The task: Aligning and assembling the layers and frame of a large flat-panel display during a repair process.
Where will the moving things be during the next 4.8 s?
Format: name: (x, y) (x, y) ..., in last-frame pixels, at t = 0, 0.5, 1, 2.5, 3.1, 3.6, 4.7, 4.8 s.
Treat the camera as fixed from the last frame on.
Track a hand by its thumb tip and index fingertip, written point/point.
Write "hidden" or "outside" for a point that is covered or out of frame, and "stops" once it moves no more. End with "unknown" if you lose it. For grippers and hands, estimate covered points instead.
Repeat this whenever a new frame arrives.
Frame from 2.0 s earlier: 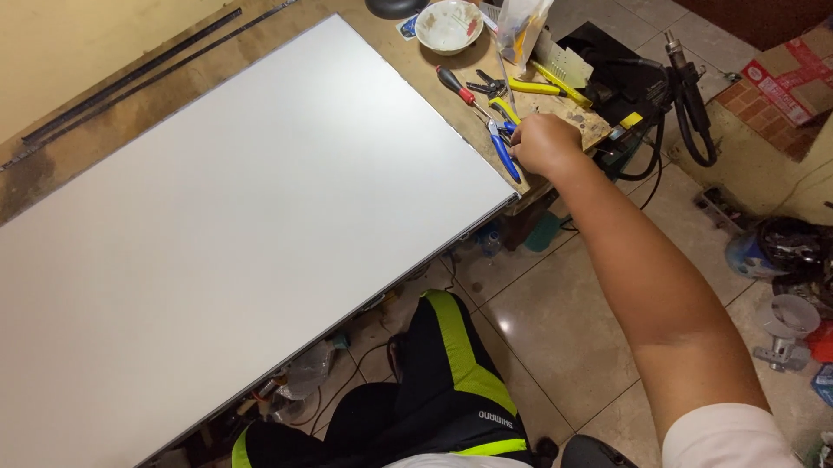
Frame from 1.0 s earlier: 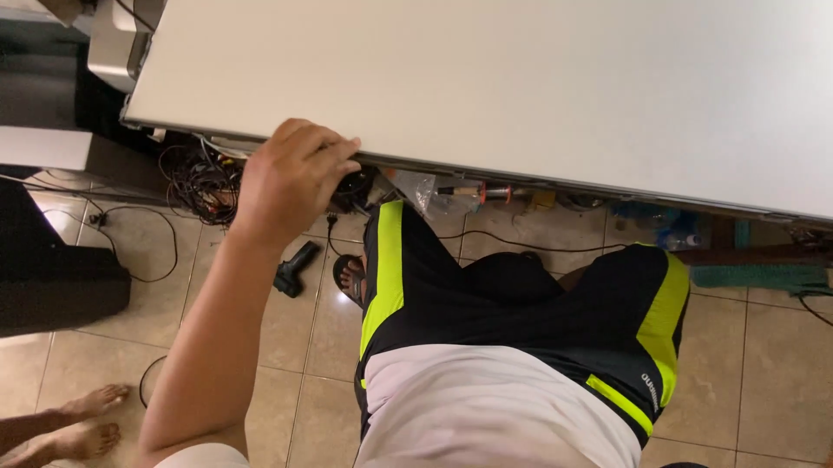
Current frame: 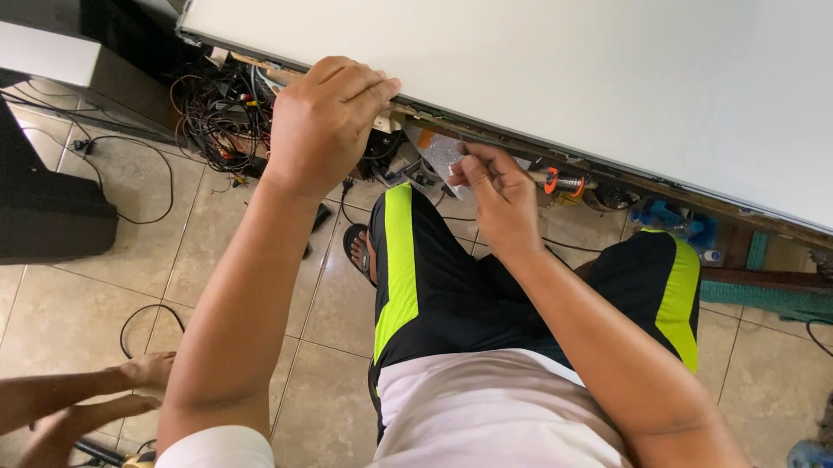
long black frame strip: (508, 133) (508, 133) (508, 133) (508, 133) (508, 133) (508, 133) (495, 118) (493, 117)
thin dark metal tweezers: (463, 153) (487, 149) (484, 157) (425, 175) (382, 129) (390, 148) (364, 157) (367, 155)
left hand: (392, 92)/(399, 83) (470, 112)/(474, 98) (471, 116)/(477, 101) (352, 70)/(355, 62) (336, 72)/(348, 67) (342, 77)/(350, 66) stops
right hand: (468, 167)/(462, 150) (492, 155)/(484, 142) (487, 159)/(481, 142) (418, 165)/(421, 145) (375, 125)/(372, 108) (379, 130)/(375, 111) (360, 128)/(355, 117) (362, 134)/(356, 122)

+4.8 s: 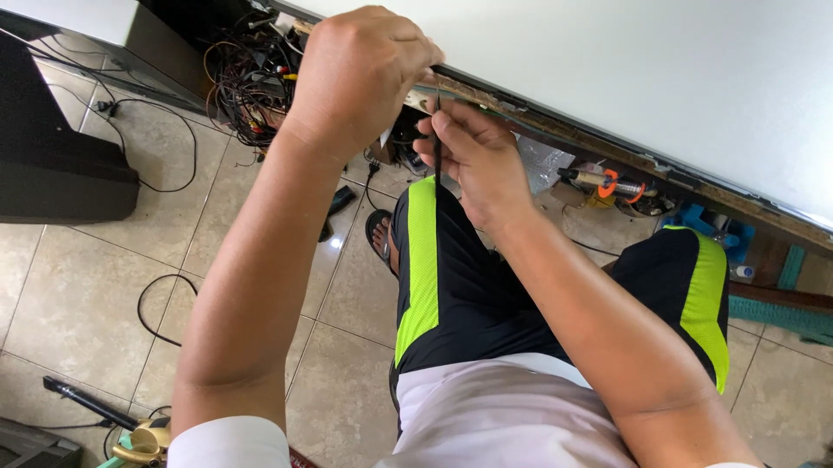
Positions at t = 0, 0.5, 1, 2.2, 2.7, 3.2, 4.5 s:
long black frame strip: (547, 110) (535, 108) (502, 93) (487, 84) (580, 134) (657, 166) outside
thin dark metal tweezers: (437, 143) (434, 168) (356, 106) (338, 101) (474, 240) outside hidden
left hand: (432, 59)/(439, 52) (405, 64)/(411, 40) (287, 8)/outside (307, 14)/outside (290, 16)/(312, 1) (439, 77)/(462, 60) unknown
right hand: (436, 120)/(427, 107) (428, 172)/(420, 160) (351, 79)/(345, 60) (333, 66)/(325, 46) (460, 238)/(462, 220) outside outside

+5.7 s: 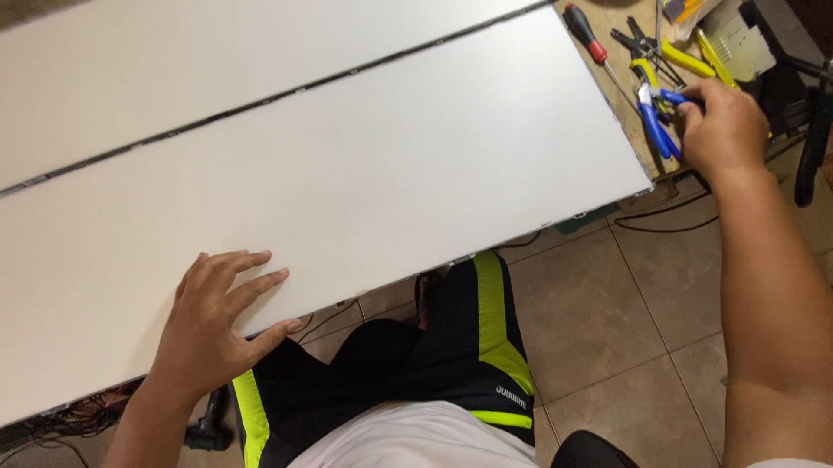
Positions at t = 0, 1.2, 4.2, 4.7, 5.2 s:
long black frame strip: (267, 100) outside outside stops
left hand: (292, 326)/(280, 273) outside unknown
right hand: (685, 103)/(684, 93) outside (533, 146)/(576, 118) (541, 115)/(567, 87) (555, 145)/(580, 101)

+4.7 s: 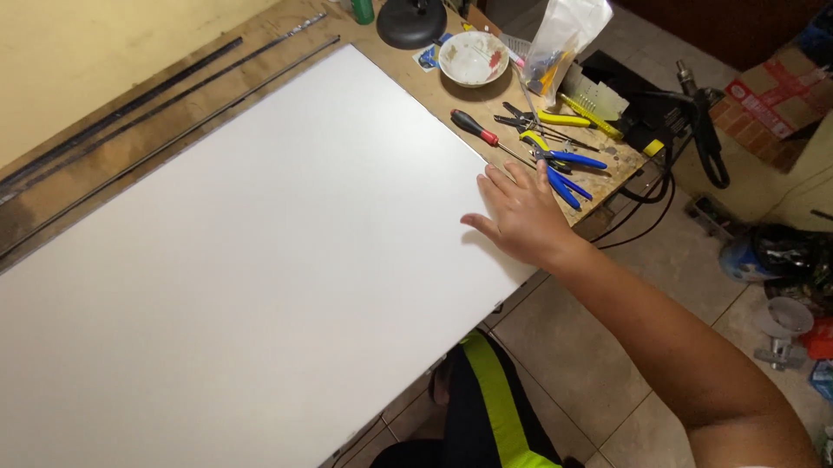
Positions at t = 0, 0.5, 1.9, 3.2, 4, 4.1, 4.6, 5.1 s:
large white display sheet: (221, 292) (221, 292) (221, 292) (236, 229) (248, 261) (257, 253) (257, 253) (269, 238)
right hand: (464, 214)/(479, 180) (486, 235)/(493, 189) (525, 238)/(530, 199) (496, 221)/(511, 179) (539, 207)/(527, 194) (549, 196)/(537, 189) (538, 231)/(531, 204) (543, 232)/(539, 209)

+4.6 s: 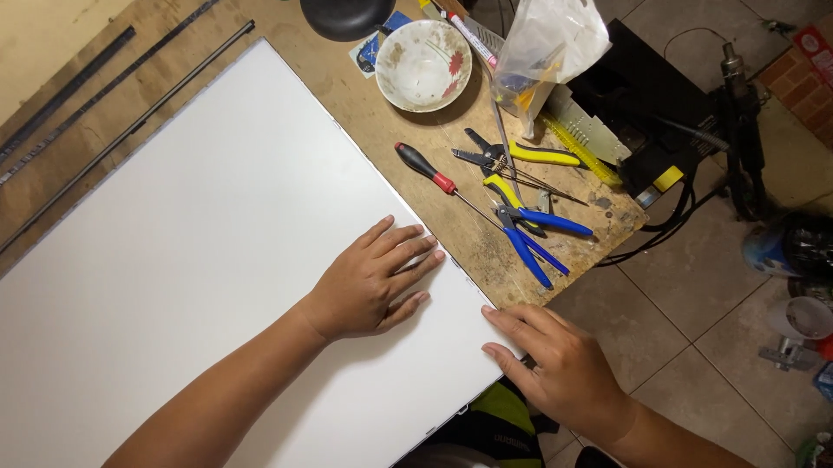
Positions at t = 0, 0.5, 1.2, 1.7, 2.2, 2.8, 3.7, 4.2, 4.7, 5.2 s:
large white display sheet: (182, 325) (186, 321) (180, 332) (175, 336) (164, 343) (167, 338) (182, 310) (184, 323) (194, 313) (198, 305)
left hand: (426, 296)/(443, 258) (436, 290)/(442, 261) (433, 286)/(437, 261) (377, 208)/(346, 153) (350, 173)/(320, 121) (331, 144)/(298, 96) (373, 228)/(362, 181) (438, 297)/(443, 256) (445, 282)/(446, 257) (427, 272)/(442, 259)
right hand: (488, 349)/(483, 310) (499, 337)/(502, 291) (493, 338)/(495, 305) (508, 334)/(507, 306) (517, 339)/(520, 306) (522, 352)/(525, 314) (476, 339)/(476, 290) (478, 330)/(473, 290) (485, 323)/(480, 292) (482, 347)/(482, 304)

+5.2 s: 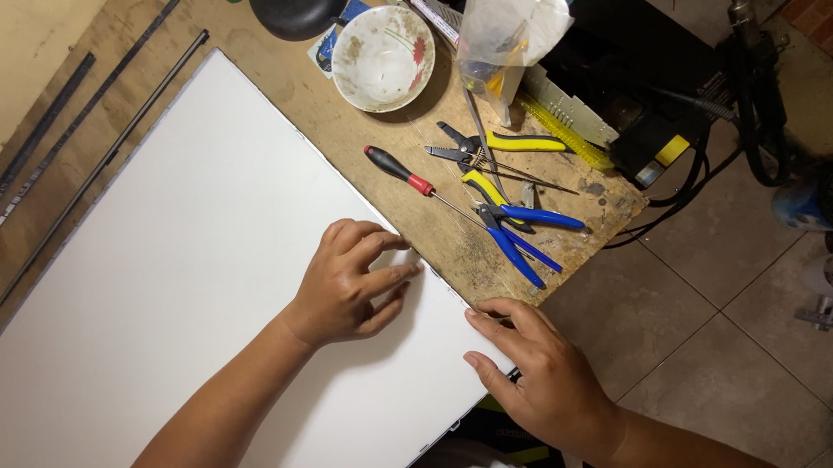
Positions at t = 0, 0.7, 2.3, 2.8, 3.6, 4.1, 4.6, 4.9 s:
large white display sheet: (169, 344) (174, 379) (105, 454) (168, 402) outside outside outside outside
left hand: (404, 284)/(418, 269) (409, 311)/(415, 272) unknown
right hand: (469, 358)/(466, 312) (450, 295)/(438, 269) (441, 270)/(443, 263) (496, 225)/(504, 214) outside outside outside outside

